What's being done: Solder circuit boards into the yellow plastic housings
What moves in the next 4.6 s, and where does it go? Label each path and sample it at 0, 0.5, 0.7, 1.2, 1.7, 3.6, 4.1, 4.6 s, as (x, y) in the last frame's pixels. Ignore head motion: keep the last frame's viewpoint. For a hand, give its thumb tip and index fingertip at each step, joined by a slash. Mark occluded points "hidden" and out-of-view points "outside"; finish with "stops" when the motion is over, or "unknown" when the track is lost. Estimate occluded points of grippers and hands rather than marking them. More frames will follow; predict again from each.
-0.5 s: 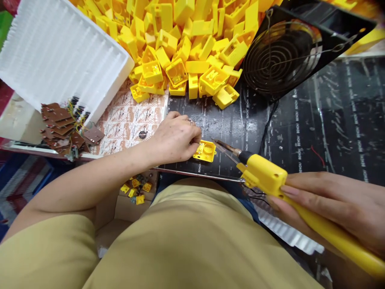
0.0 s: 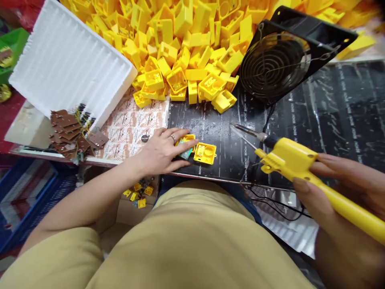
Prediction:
yellow soldering gun: (284, 159) (294, 128) (263, 84) (224, 107) (246, 134) hidden hidden (220, 139)
yellow plastic housing: hidden hidden hidden (179, 141) (163, 145) (179, 149) stops
yellow plastic housing: hidden hidden hidden (184, 128) (203, 149) stops
yellow plastic housing: hidden hidden hidden (211, 128) (216, 153) (226, 151) stops
yellow plastic housing: (223, 101) (223, 101) (222, 100) (199, 110) stops
small green circuit board: hidden hidden hidden hidden hidden hidden (17, 85) (157, 140)
small green circuit board: hidden hidden hidden hidden hidden hidden (22, 80) (139, 102)
left hand: (183, 159)/(191, 139) (194, 133)/(205, 102) (212, 106)/(224, 77) (183, 152)/(186, 127) (180, 153)/(172, 126) (99, 151)/(114, 142) (27, 82)/(35, 81) (134, 105)/(139, 100)

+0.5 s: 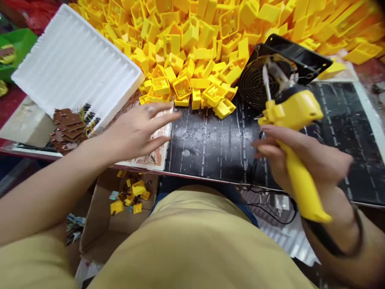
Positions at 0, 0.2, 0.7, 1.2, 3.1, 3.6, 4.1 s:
yellow soldering gun: (292, 132) (263, 95) (228, 113) (249, 137) hidden hidden (226, 141)
yellow plastic housing: hidden hidden (184, 143) (168, 146) (184, 151) stops
yellow plastic housing: hidden hidden (188, 131) (205, 152) stops
yellow plastic housing: hidden hidden (214, 132) (217, 157) (227, 155) stops
yellow plastic housing: (224, 108) (224, 107) (203, 115) stops
small green circuit board: hidden hidden hidden hidden hidden (33, 81) (161, 141)
small green circuit board: hidden hidden hidden hidden hidden (37, 76) (148, 105)
left hand: (199, 136)/(211, 107) (215, 112)/(227, 87) (187, 154)/(191, 130) (184, 154)/(177, 129) (103, 150)/(118, 142) (42, 78)/(47, 78) (142, 107)/(146, 103)
right hand: (247, 141)/(248, 130) (232, 123)/(238, 109) (215, 130)/(214, 120) (213, 162)/(223, 143) unknown

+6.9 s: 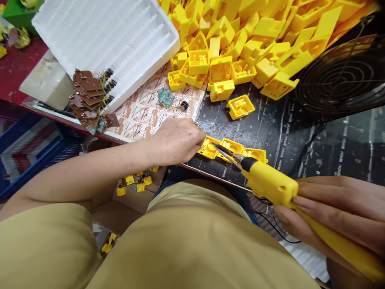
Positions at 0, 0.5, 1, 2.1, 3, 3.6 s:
yellow soldering gun: hidden (290, 185) (284, 192) (288, 183) (283, 182) (259, 185)

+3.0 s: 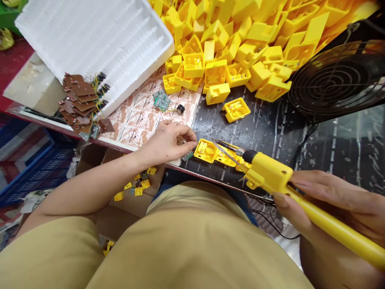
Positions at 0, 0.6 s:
yellow soldering gun: (283, 186) (260, 191)
right hand: (269, 189)/(277, 180) (250, 190)/(259, 195)

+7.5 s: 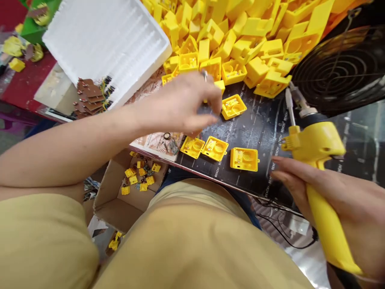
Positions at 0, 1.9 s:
left hand: (208, 121)/(207, 120) (214, 148)/(208, 152)

